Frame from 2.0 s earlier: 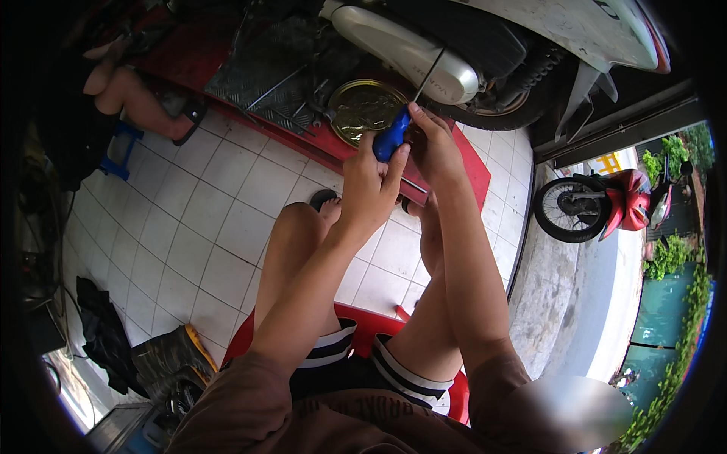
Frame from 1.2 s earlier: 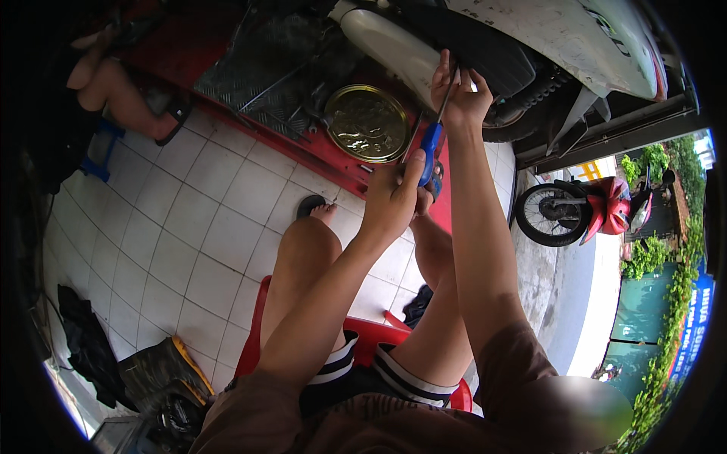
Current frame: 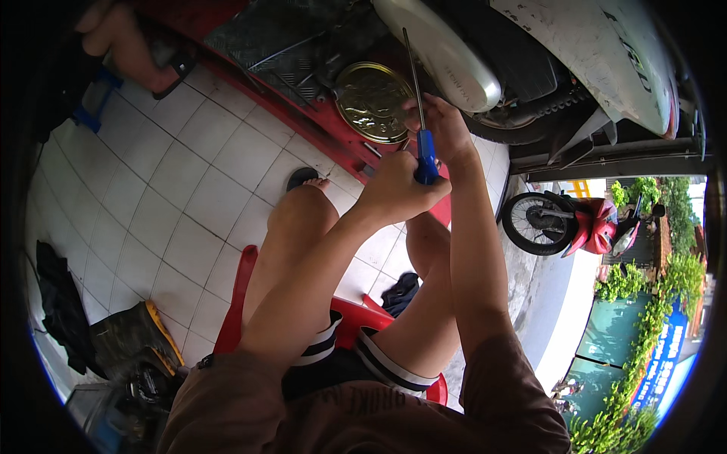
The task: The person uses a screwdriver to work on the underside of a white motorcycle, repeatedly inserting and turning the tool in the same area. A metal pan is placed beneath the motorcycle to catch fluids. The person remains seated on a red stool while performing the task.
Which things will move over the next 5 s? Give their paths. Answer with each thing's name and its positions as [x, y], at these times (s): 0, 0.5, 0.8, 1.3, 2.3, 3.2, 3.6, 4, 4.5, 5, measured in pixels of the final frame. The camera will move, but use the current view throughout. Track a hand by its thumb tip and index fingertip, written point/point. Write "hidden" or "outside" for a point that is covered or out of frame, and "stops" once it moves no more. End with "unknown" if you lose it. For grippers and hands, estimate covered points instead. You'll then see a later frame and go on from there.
blue-handled screwdriver: [425, 140] [427, 106] [431, 97] [428, 94] [418, 81] [387, 61] [387, 50] stops
left hand: [438, 185]/[420, 195] [436, 149]/[416, 157] [438, 136]/[419, 137] [438, 138]/[418, 140] [390, 98]/[424, 119] [337, 77]/[371, 99] [352, 64]/[385, 87] [372, 59]/[375, 85] [367, 57]/[379, 83] [374, 62]/[384, 76]
right hand: [427, 95]/[404, 103] [437, 101]/[421, 96] [441, 90]/[428, 84] [437, 86]/[423, 82] [426, 83]/[411, 65] [389, 65]/[379, 64] [394, 52]/[377, 49] [393, 49]/[382, 54] [406, 38]/[396, 53] [402, 43]/[388, 47]

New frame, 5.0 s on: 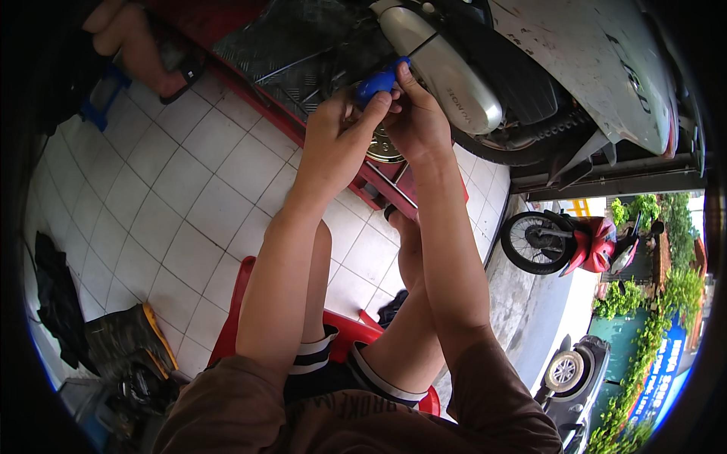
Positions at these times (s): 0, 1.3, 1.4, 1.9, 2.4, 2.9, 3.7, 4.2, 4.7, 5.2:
left hand: [378, 86]/[387, 99] [370, 91]/[381, 121] [372, 84]/[378, 115] [371, 84]/[379, 122] [358, 87]/[376, 122] [377, 95]/[377, 135] [384, 97]/[381, 117] [384, 103]/[382, 106] [392, 108]/[381, 114] [385, 100]/[384, 116]

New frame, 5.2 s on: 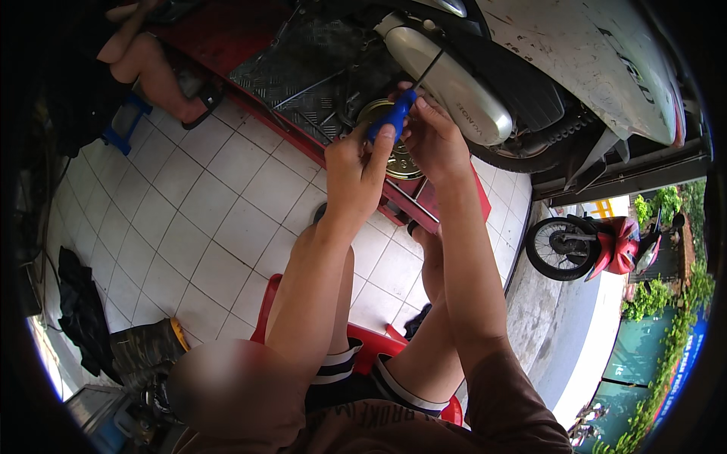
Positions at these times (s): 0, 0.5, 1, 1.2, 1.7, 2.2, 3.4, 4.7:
blue-handled screwdriver: [406, 102] [405, 110] [400, 105] [401, 111] [411, 112] [401, 135] [377, 156] [529, 281]
left hand: [392, 123]/[393, 137] [403, 128]/[391, 114] [375, 119]/[382, 114] [387, 125]/[385, 109] [389, 123]/[404, 115] [392, 148]/[397, 135] [383, 163]/[364, 181] [529, 325]/[511, 295]
right hand: [417, 96]/[404, 88] [416, 96]/[408, 94] [409, 103]/[402, 94] [410, 106]/[405, 101] [450, 61]/[457, 41] [455, 70]/[450, 65] [356, 171]/[358, 171] [531, 280]/[510, 269]

